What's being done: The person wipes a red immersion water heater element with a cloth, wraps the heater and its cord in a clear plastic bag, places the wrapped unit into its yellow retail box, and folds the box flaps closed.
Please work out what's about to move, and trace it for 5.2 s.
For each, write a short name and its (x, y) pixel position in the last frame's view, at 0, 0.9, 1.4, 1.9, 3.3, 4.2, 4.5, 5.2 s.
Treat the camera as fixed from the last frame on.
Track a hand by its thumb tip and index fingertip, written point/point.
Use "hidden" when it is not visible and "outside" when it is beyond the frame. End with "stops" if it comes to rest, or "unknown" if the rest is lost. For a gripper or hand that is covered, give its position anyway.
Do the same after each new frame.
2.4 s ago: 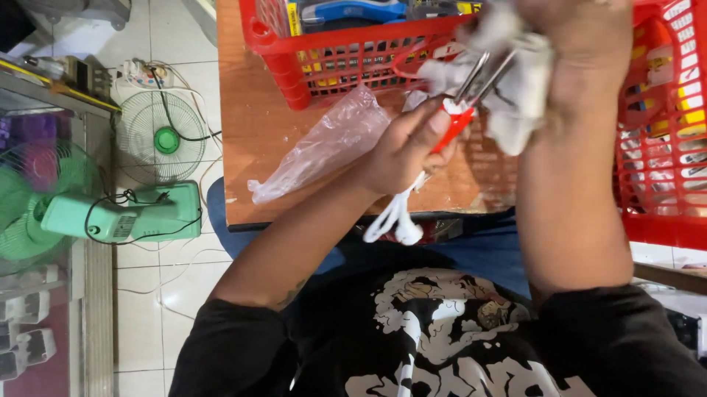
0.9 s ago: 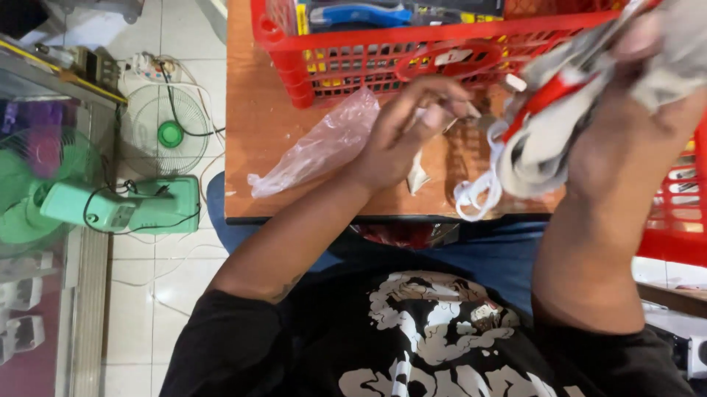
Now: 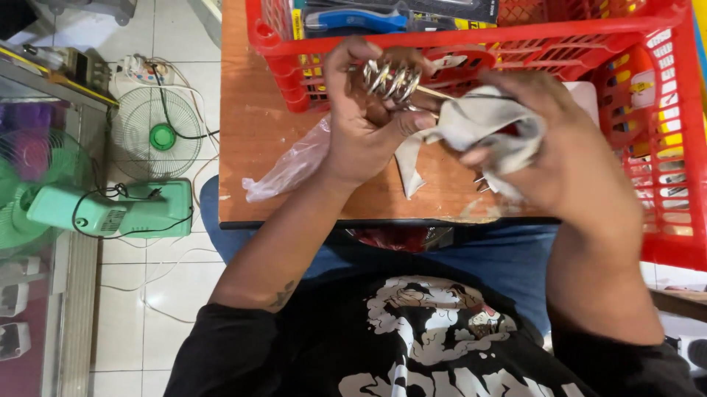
red immersion heater with white cord: (447, 101) (414, 95) (460, 103) (451, 112) (444, 121) (420, 145) (481, 116) (489, 124)
off-white wiping cloth: (492, 130) (452, 121) (592, 124) (502, 159) (464, 162) (430, 183) (478, 156) (491, 160)
left hand: (427, 115)/(377, 53) (417, 124)/(360, 71) (409, 102)/(355, 57) (413, 110)/(358, 66) (404, 107)/(349, 51) (408, 117)/(366, 34) (378, 128)/(338, 33) (440, 151)/(441, 122)
right hand: (476, 157)/(479, 89) (442, 126)/(475, 130) (651, 100)/(634, 102) (592, 160)/(485, 174) (443, 169)/(471, 111) (418, 172)/(442, 146) (472, 151)/(463, 136) (481, 145)/(481, 124)

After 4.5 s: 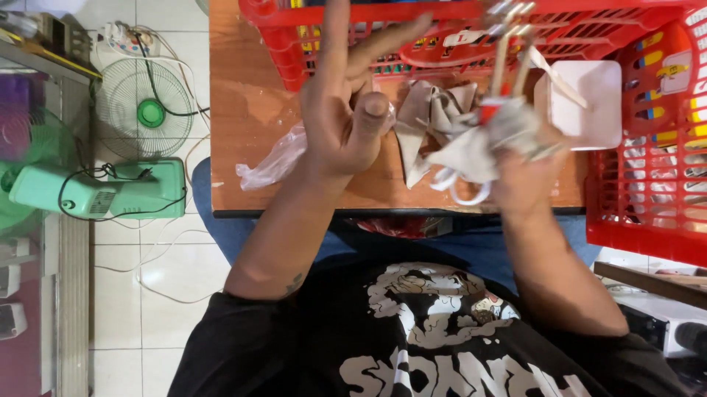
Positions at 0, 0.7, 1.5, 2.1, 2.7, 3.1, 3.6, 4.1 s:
red immersion heater with white cord: (497, 99) (505, 108) (510, 119) (470, 136) (408, 160) (408, 158) (406, 161) (416, 164)
off-white wiping cloth: (492, 143) (509, 148) (523, 159) (484, 180) (426, 187) (432, 184) (424, 190) (448, 197)
left hand: (388, 114)/(346, 1) (454, 139)/(456, 107) (440, 164)/(448, 115) (420, 115)/(435, 67) (371, 84)/(356, 135) (403, 119)/(390, 133) (363, 90)/(363, 118) (357, 103)/(348, 127)
right hand: (486, 137)/(476, 121) (495, 131)/(496, 108) (508, 125)/(482, 126) (473, 164)/(471, 165) (421, 189)/(421, 159) (419, 185)/(427, 161) (405, 199)/(404, 163) (438, 207)/(447, 157)

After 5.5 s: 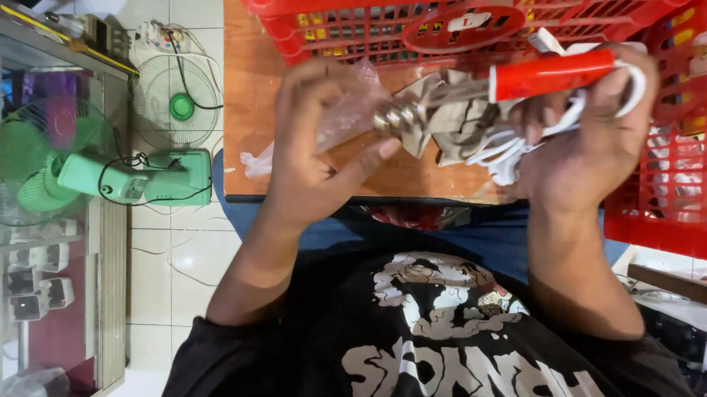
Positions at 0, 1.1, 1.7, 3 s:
red immersion heater with white cord: (503, 84) (495, 53) (426, 48) (542, 158)
clear plastic bag: (337, 116) (337, 116) (337, 116) (333, 136)
left hand: (383, 142)/(340, 73) (489, 119)/(489, 58) (473, 140)/(477, 114) (309, 120)/(321, 120)
right hand: (609, 79)/(575, 77) (513, 147)/(527, 49) (538, 115)/(532, 54) (538, 184)/(540, 157)

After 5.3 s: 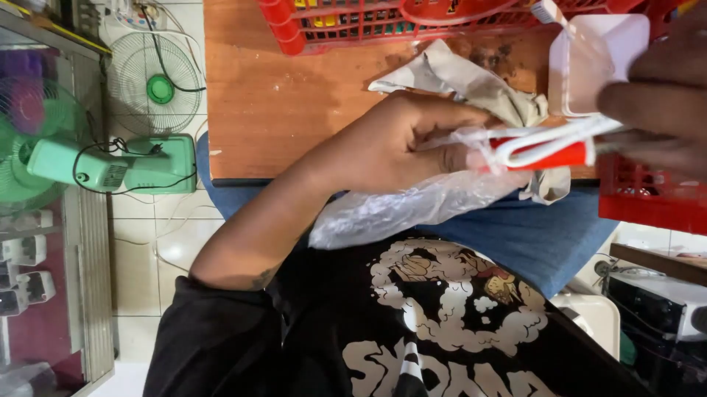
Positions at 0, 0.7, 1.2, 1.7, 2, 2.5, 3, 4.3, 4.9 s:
red immersion heater with white cord: (563, 148) (544, 114) (529, 127) (511, 146) (510, 145) (508, 131) (506, 136) (515, 73) (521, 56)
clear plastic bag: (414, 201) (407, 161) (405, 177) (388, 199) (388, 199) (399, 191) (416, 171) (495, 72) (512, 102)
left hand: (474, 164)/(496, 124) (451, 116)/(444, 121) (454, 122)/(475, 112) (446, 173)/(508, 98) (466, 163)/(518, 95) (477, 138)/(499, 99) (442, 157)/(488, 105) (486, 50)/(510, 24) (517, 51)/(516, 57)
right hand: (597, 139)/(604, 90) (583, 111)/(585, 60) (556, 107)/(580, 77) (545, 138)/(561, 95) (551, 141)/(558, 101) (567, 131)/(567, 90) (549, 128)/(559, 90) (536, 75)/outside outside

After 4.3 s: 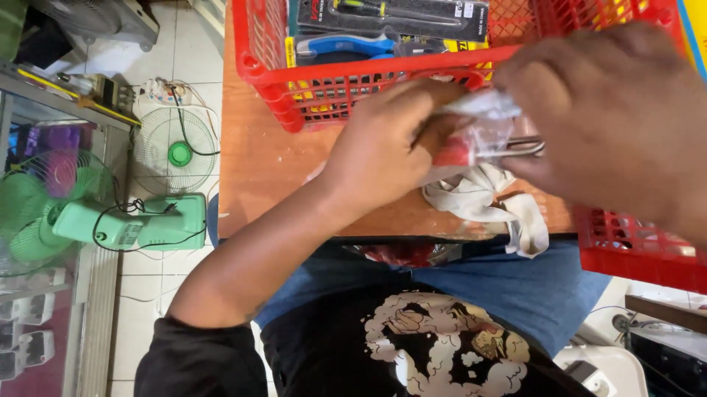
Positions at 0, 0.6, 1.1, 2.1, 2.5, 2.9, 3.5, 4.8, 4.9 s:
red immersion heater with white cord: (481, 143) (475, 135) (493, 99) (471, 83) (473, 82) (489, 116) (508, 131) (492, 140) (505, 148)
clear plastic bag: (453, 149) (463, 174) (452, 161) (439, 142) (444, 147) (458, 165) (459, 171) (491, 192) (515, 206)
left hand: (451, 128)/(467, 109) (470, 132)/(474, 135) (441, 112)/(469, 81) (378, 65)/(421, 69) (377, 83)/(407, 48) (397, 120)/(427, 76) (410, 124)/(453, 70) (471, 166)/(451, 29) (453, 138)/(451, 54)
right hand: (499, 145)/(520, 81) (492, 92)/(455, 65) unknown

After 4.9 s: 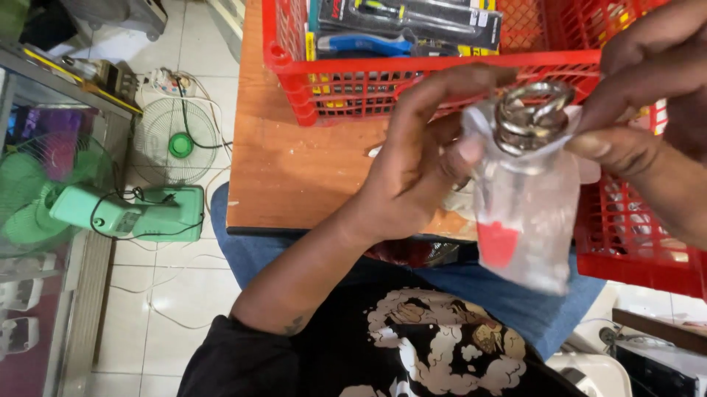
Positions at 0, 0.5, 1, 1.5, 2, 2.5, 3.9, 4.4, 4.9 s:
red immersion heater with white cord: (519, 154) (532, 157) (530, 153) (515, 193) (521, 183) (527, 229) (475, 201) (467, 162) (456, 196)
clear plastic bag: (526, 210) (530, 188) (510, 184) (480, 206) (515, 186) (512, 229) (461, 199) (443, 143) (427, 190)
left hand: (475, 141)/(479, 64) (483, 143)/(498, 147) (482, 118)/(481, 118) (493, 162)/(491, 143) (492, 139)/(496, 135) (478, 175)/(487, 200) (447, 224)/(466, 253) (441, 232)/(439, 222) (447, 204)/(472, 210)
right hand: (569, 137)/(567, 134) (578, 138)/(578, 125) (613, 145)/(572, 131) (558, 208)/(568, 180) (589, 174)/(587, 176) (563, 259)/(539, 199) (498, 222)/(461, 181) (514, 158)/(487, 149) (481, 189)/(482, 161)

